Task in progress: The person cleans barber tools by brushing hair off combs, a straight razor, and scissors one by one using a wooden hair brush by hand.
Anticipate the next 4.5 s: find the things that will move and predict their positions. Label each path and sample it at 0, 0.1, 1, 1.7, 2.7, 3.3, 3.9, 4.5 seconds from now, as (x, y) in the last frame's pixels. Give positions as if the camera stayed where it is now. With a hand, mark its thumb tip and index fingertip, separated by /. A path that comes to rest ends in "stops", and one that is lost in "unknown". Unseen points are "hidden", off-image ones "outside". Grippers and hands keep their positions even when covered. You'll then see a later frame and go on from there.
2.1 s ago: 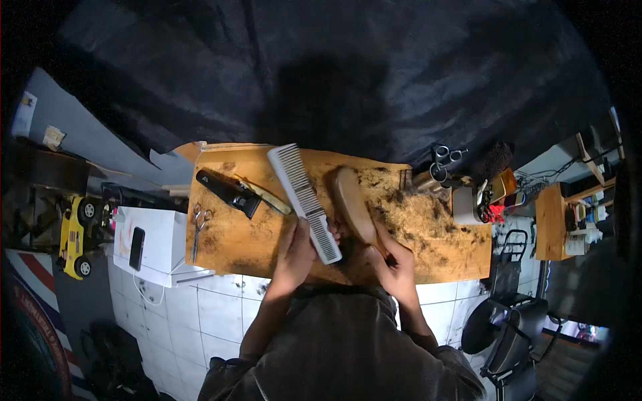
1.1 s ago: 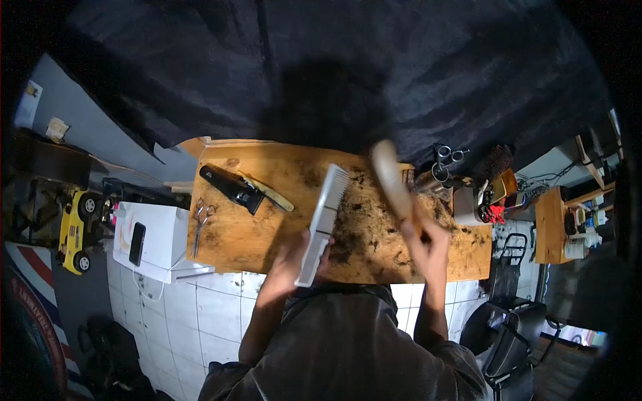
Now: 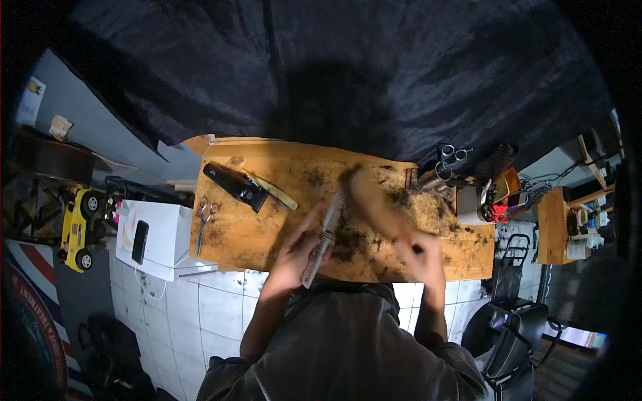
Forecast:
white comb: (325, 236) (316, 210) (327, 229) (343, 270) (301, 222) (322, 239) (298, 219) (296, 223)
wooden hair brush: (381, 210) (340, 278) (393, 187) (390, 198) (363, 208) (395, 198) (383, 205) (364, 213)
left hand: (309, 234)/(327, 222) (305, 220)/(321, 220) (320, 243)/(338, 219) (329, 282)/(351, 266) (302, 227)/(314, 221) (320, 241)/(333, 233) (296, 226)/(307, 218) (300, 228)/(310, 220)
right hand: (393, 247)/(392, 232) (367, 295)/(360, 282) (398, 220)/(401, 206) (386, 237)/(395, 203) (374, 253)/(385, 215) (394, 228)/(404, 198) (385, 242)/(396, 207) (370, 250)/(380, 215)

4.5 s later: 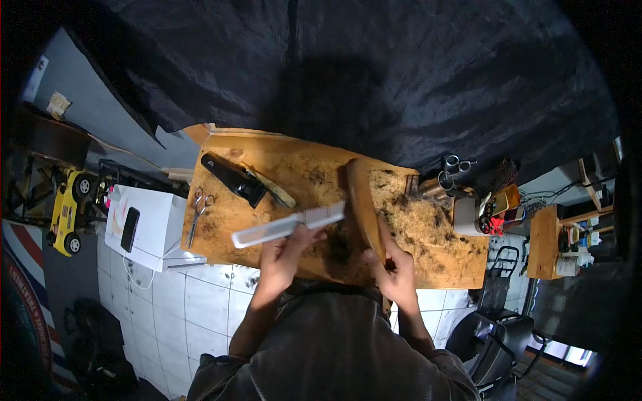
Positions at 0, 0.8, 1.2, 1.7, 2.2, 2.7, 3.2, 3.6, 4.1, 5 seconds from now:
white comb: (297, 223) (304, 220) (317, 229) (317, 226) (315, 219) (315, 218) (319, 221) (319, 217) (314, 217) (295, 220)
wooden hair brush: (365, 217) (374, 211) (381, 206) (380, 204) (360, 214) (346, 218) (343, 221) (358, 214) (350, 219) (360, 218)
left hand: (301, 227)/(311, 220) (302, 226)/(315, 218) (319, 234)/(331, 229) (317, 230)/(330, 222) (315, 228)/(327, 224) (313, 224)/(323, 221) (322, 223)/(340, 221) (310, 224)/(327, 213) (305, 227)/(313, 220) (293, 225)/(301, 213)
right hand: (369, 254)/(381, 220) (375, 251)/(386, 220) (377, 243)/(390, 212) (372, 245)/(388, 212) (364, 254)/(378, 217) (358, 262)/(369, 224) (357, 262)/(369, 223) (363, 257)/(376, 220) (362, 261)/(371, 227) (373, 257)/(383, 220)

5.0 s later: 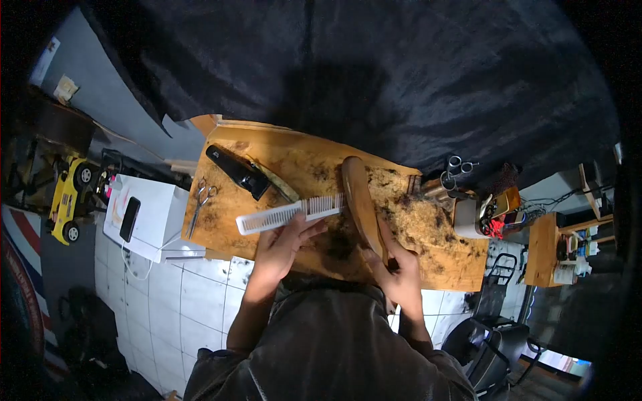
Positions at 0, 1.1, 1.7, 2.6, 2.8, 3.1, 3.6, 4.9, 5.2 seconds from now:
white comb: (299, 212) (318, 225) (289, 202) (291, 199) (302, 216) (281, 194) (285, 186) (248, 184) (274, 206)
wooden hair brush: (363, 213) (397, 200) (324, 220) (332, 218) (359, 213) (334, 223) (342, 230) (318, 226) (363, 217)
left hand: (296, 217)/(306, 206) (305, 228)/(317, 224) (273, 203)/(282, 180) (273, 205)/(288, 180) (288, 214)/(302, 198) (256, 202)/(280, 182) (258, 184)/(284, 173) (223, 183)/(248, 170) (251, 198)/(274, 190)
right hand: (374, 252)/(386, 216) (390, 234)/(408, 203) (336, 261)/(345, 226) (343, 255)/(353, 222) (356, 255)/(370, 223) (344, 261)/(357, 227) (347, 261)/(370, 233) (307, 262)/(333, 238) (335, 254)/(370, 234)

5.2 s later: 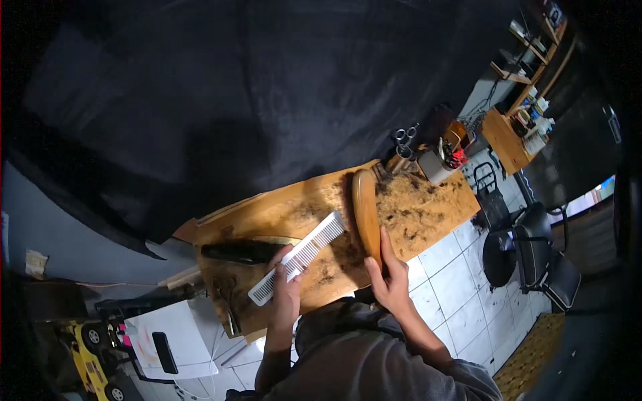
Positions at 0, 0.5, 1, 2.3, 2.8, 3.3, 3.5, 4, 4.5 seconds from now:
white comb: (297, 259) (343, 214) (352, 222) (353, 212) (358, 210) (458, 160) (472, 138) (467, 125) (471, 129)
wooden hair brush: (368, 221) (360, 251) (408, 196) (384, 208) (447, 205) (483, 187) (490, 171) (478, 155) (478, 150)
left hand: (276, 265)/(287, 248) (338, 232)/(328, 216) (360, 233)/(347, 212) (347, 222)/(351, 214) (344, 217)/(341, 207) (456, 162)/(449, 143) (474, 144)/(465, 128) (467, 132)/(465, 114) (467, 127)/(463, 114)
right hand: (367, 261)/(381, 229) (386, 287)/(381, 255) (413, 229)/(416, 206) (396, 246)/(402, 214) (443, 228)/(454, 211) (480, 206)/(489, 192) (488, 191)/(495, 177) (480, 176)/(483, 162) (480, 169)/(483, 155)

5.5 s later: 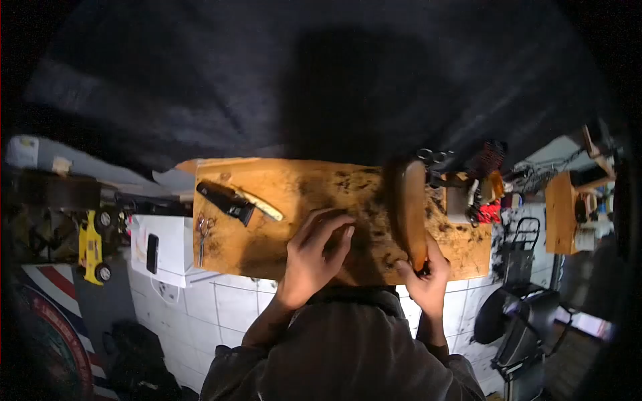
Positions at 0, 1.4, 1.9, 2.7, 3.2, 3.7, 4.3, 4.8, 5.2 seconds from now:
wooden hair brush: (413, 218) (256, 203) (256, 202) (270, 232) (233, 243) (213, 255) (224, 249) (222, 250) (264, 226)
cream-handled straight razor: (261, 205) (259, 208) (259, 218) (258, 237) (263, 222) (250, 236) (265, 227) (251, 226) (235, 225)
left hand: (347, 228)/(348, 219) (234, 264)/(235, 250) (240, 268)/(242, 255) (247, 244)/(250, 231) (243, 241)/(242, 231) (235, 244)/(235, 235) (238, 242)/(237, 234) (224, 238)/(224, 230) (218, 236)/(218, 228)
right hand: (400, 259)/(416, 226) (269, 229)/(278, 215) (275, 230)/(283, 216) (276, 268)/(290, 250) (245, 279)/(251, 253) (231, 286)/(237, 256) (241, 276)/(245, 254) (235, 284)/(246, 258) (264, 261)/(281, 249)

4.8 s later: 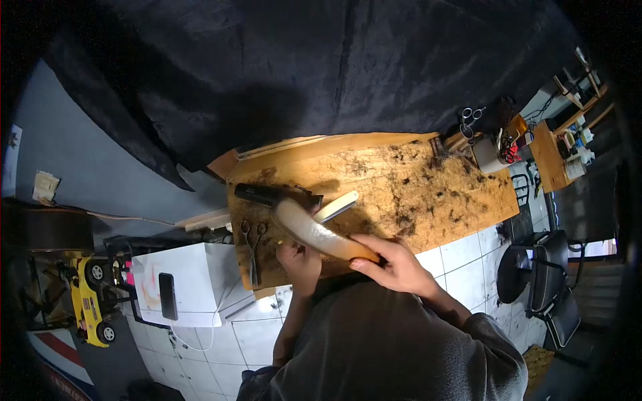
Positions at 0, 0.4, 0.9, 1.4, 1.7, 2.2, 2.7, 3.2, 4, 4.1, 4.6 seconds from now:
wooden hair brush: (321, 236) (360, 198) (381, 184) (385, 183) (331, 236) (363, 195) (382, 185) (377, 188) (361, 196) (329, 223) (362, 195)
cream-handled straight razor: (328, 212) (307, 215) (300, 213) (309, 216) (331, 207) (316, 215) (309, 208) (301, 207) (302, 208) (333, 200) (306, 215)
left hand: (308, 228)/(305, 218) (300, 227)/(298, 217) (293, 222)/(290, 210) (301, 223)/(294, 213) (320, 224)/(314, 214) (318, 223)/(313, 212) (303, 219)/(299, 208) (286, 218)/(282, 204) (300, 218)/(295, 203) (311, 224)/(305, 211) (309, 218)/(311, 206)
right hand: (354, 269)/(351, 237) (376, 233)/(379, 221) (391, 210)/(393, 205) (394, 207)/(396, 200) (360, 264)/(355, 236) (376, 232)/(376, 214) (389, 217)/(392, 208) (384, 219)/(388, 211) (373, 234)/(373, 223) (355, 259)/(354, 235) (373, 231)/(378, 218)

